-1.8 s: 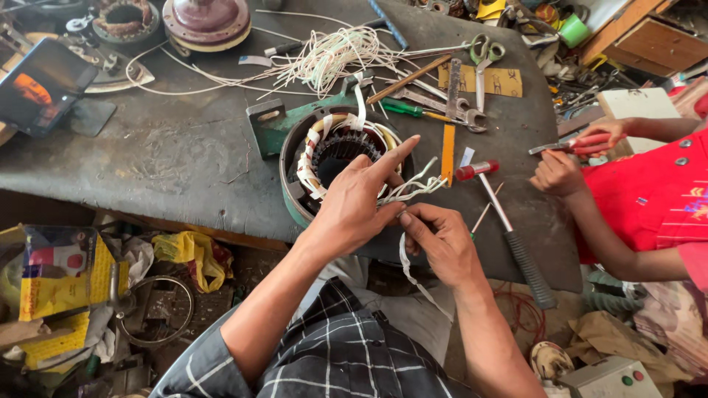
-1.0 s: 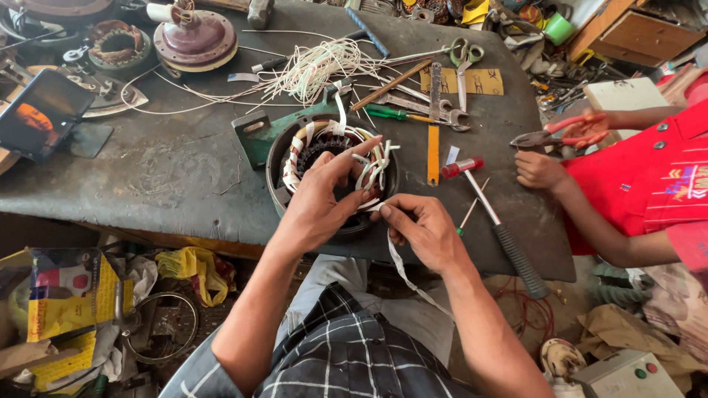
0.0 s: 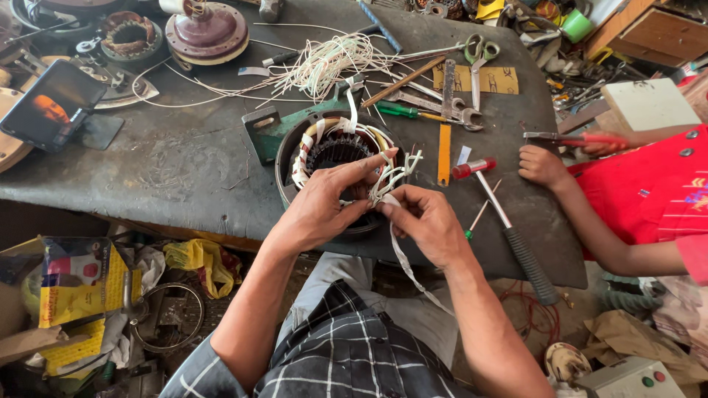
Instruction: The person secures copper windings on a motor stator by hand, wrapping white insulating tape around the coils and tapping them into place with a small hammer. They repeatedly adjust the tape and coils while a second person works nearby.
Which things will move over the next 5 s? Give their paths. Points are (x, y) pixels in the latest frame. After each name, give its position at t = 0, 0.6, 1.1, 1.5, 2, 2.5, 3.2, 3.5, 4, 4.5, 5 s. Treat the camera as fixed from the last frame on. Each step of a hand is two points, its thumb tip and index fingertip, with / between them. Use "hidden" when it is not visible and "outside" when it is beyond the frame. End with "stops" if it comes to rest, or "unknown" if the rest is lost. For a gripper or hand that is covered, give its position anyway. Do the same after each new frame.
red-headed mallet: (507, 224) (507, 224) (507, 224) (507, 224) (507, 224) (507, 224) (507, 224) (507, 224) (507, 224) (476, 269) (446, 267)
white binding tape strip: (405, 263) (410, 259) (408, 257) (407, 255) (404, 250) (404, 251) (402, 231) (393, 246) (385, 242) (383, 233) (381, 228)
left hand: (367, 206)/(394, 143) (365, 206)/(381, 146) (369, 208)/(357, 152) (367, 211)/(359, 184) (373, 220)/(352, 201) (375, 220)/(344, 200) (389, 254)/(385, 250) (389, 231)/(412, 235) (388, 234)/(409, 231) (395, 237)/(401, 250) (391, 244)/(403, 242)
right hand: (384, 208)/(382, 211) (394, 193)/(385, 202) (386, 184)/(382, 192) (382, 184)/(380, 194) (372, 180)/(370, 186) (364, 180)/(366, 181) (418, 238)/(409, 242) (403, 259)/(394, 260) (501, 230)/(508, 207) (461, 275)/(452, 260) (436, 270)/(412, 248)

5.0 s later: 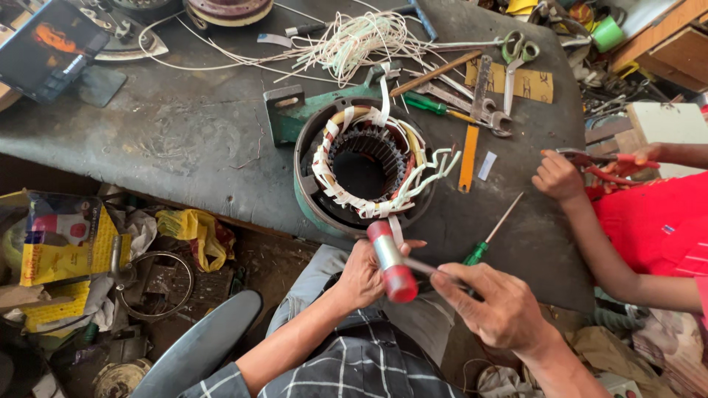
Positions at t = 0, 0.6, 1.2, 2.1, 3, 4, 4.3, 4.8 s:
red-headed mallet: (465, 287) (441, 248) (459, 267) (448, 261) (456, 246) (456, 217) (451, 201) (445, 204)
right hand: (451, 288)/(433, 264) (451, 274)/(435, 231) (456, 284)/(437, 252) (455, 263)/(434, 252) (463, 276)/(444, 228) (481, 246)/(454, 202) (479, 232)/(450, 188) (472, 234)/(440, 187)

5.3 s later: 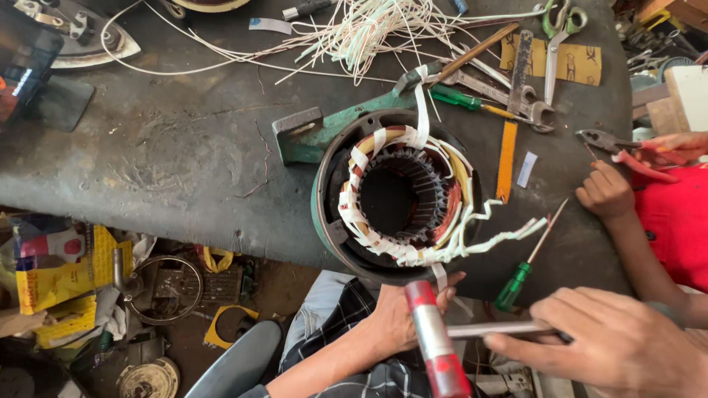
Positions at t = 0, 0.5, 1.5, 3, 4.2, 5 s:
red-headed mallet: (548, 329) (537, 329) (529, 318) (529, 315) (568, 252) (568, 252)
left hand: (450, 315)/(466, 295) (451, 292)/(456, 276) (449, 292)/(458, 282) (447, 286)/(457, 273) (464, 309)/(433, 329) (439, 285)/(427, 254)
right hand: (552, 353)/(492, 325) (534, 335)/(481, 331) (526, 340)/(502, 305) (531, 335)/(485, 316) (448, 282)/(432, 284) (453, 277)/(439, 282)

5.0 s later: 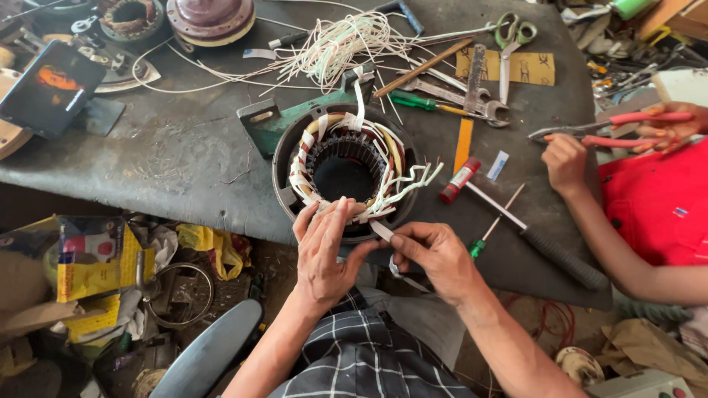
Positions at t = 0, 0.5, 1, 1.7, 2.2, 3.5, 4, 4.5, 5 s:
white binding tape strip: (389, 241) (392, 237) (393, 249) (402, 266) (377, 268) (391, 255) (392, 254) (391, 253) (386, 259)
left hand: (373, 241)/(342, 199) (372, 235)/(348, 193) (390, 212)/(344, 133) (371, 209)/(308, 123) (355, 215)/(290, 153) (362, 222)/(296, 174) (365, 222)/(309, 164) (373, 231)/(331, 153) (373, 219)/(348, 166)
right hand: (394, 240)/(386, 248) (403, 240)/(393, 251) (405, 217)/(394, 226) (392, 204)/(384, 213) (371, 202)/(369, 193) (387, 184)/(385, 173) (386, 191)/(392, 178) (391, 188)/(398, 181) (394, 199)/(398, 201)

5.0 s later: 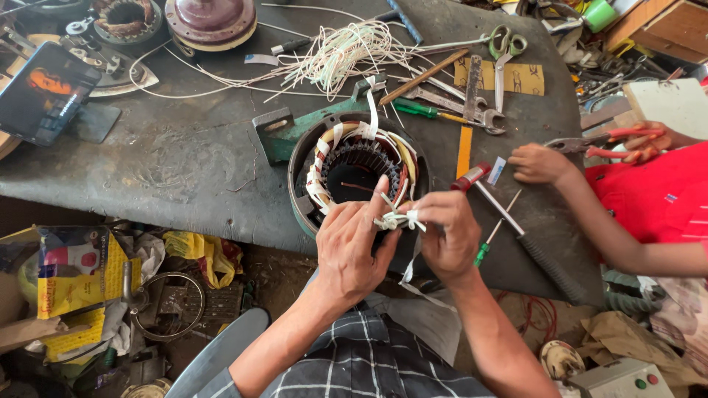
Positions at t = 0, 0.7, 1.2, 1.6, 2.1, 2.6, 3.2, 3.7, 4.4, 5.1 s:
white binding tape strip: (410, 265) (412, 266) (410, 265) (409, 256) (400, 237) (403, 253) (408, 270) (409, 273) (468, 275) (460, 287)
motor stator with windings and lead wires: (357, 177) (359, 181) (355, 174) (352, 168) (344, 155) (344, 160) (348, 167) (349, 176) (354, 170) (352, 180)
left hand: (396, 227)/(380, 177) (391, 231)/(374, 166) (385, 226)/(367, 187) (382, 225)/(356, 191) (360, 210)/(314, 166) (376, 210)/(334, 156) (371, 216)/(319, 150) (375, 196)/(329, 134) (372, 194)/(336, 136) (338, 210)/(332, 166)
right hand: (416, 207)/(421, 210) (405, 203)/(405, 195) (381, 202)/(382, 189) (377, 199)/(379, 190) (364, 186)/(363, 180) (359, 178)/(364, 173) (364, 175)/(363, 171) (384, 174)/(383, 166) (576, 360)/(577, 346) (573, 396)/(566, 390)

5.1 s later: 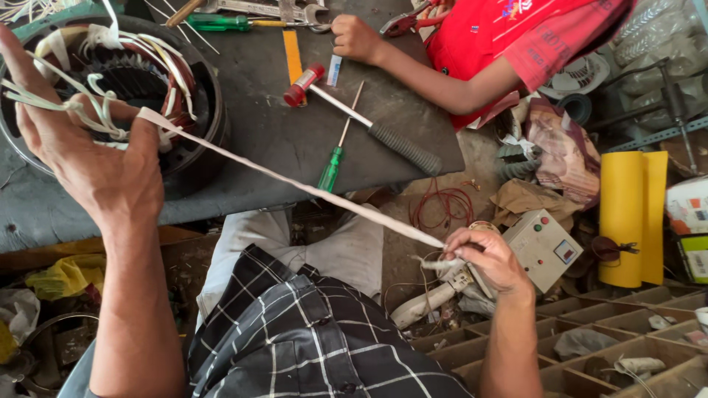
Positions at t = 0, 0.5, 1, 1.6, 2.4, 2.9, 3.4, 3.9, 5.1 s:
white binding tape strip: (315, 192) (320, 182) (302, 228) (263, 263) (214, 218) (207, 202) (203, 199) (191, 195) (173, 122)
motor stator with windings and lead wires: (111, 105) (121, 107) (114, 104) (99, 93) (76, 81) (73, 78) (72, 82) (85, 82) (54, 68)
left hand: (129, 153)/(28, 83) (128, 151)/(43, 84) (150, 132)/(18, 44) (151, 123)/(4, 37) (143, 113)/outside (146, 108)/outside (141, 140)/outside (169, 138)/(30, 69) (155, 132)/outside
right hand: (460, 252)/(454, 250) (483, 231)/(464, 227) (530, 227)/(535, 219) (377, 154)/(376, 139) (182, 113)/(181, 84) (168, 123)/(157, 81) (156, 110)/(147, 93) (163, 128)/(151, 115) (142, 73)/(107, 67)

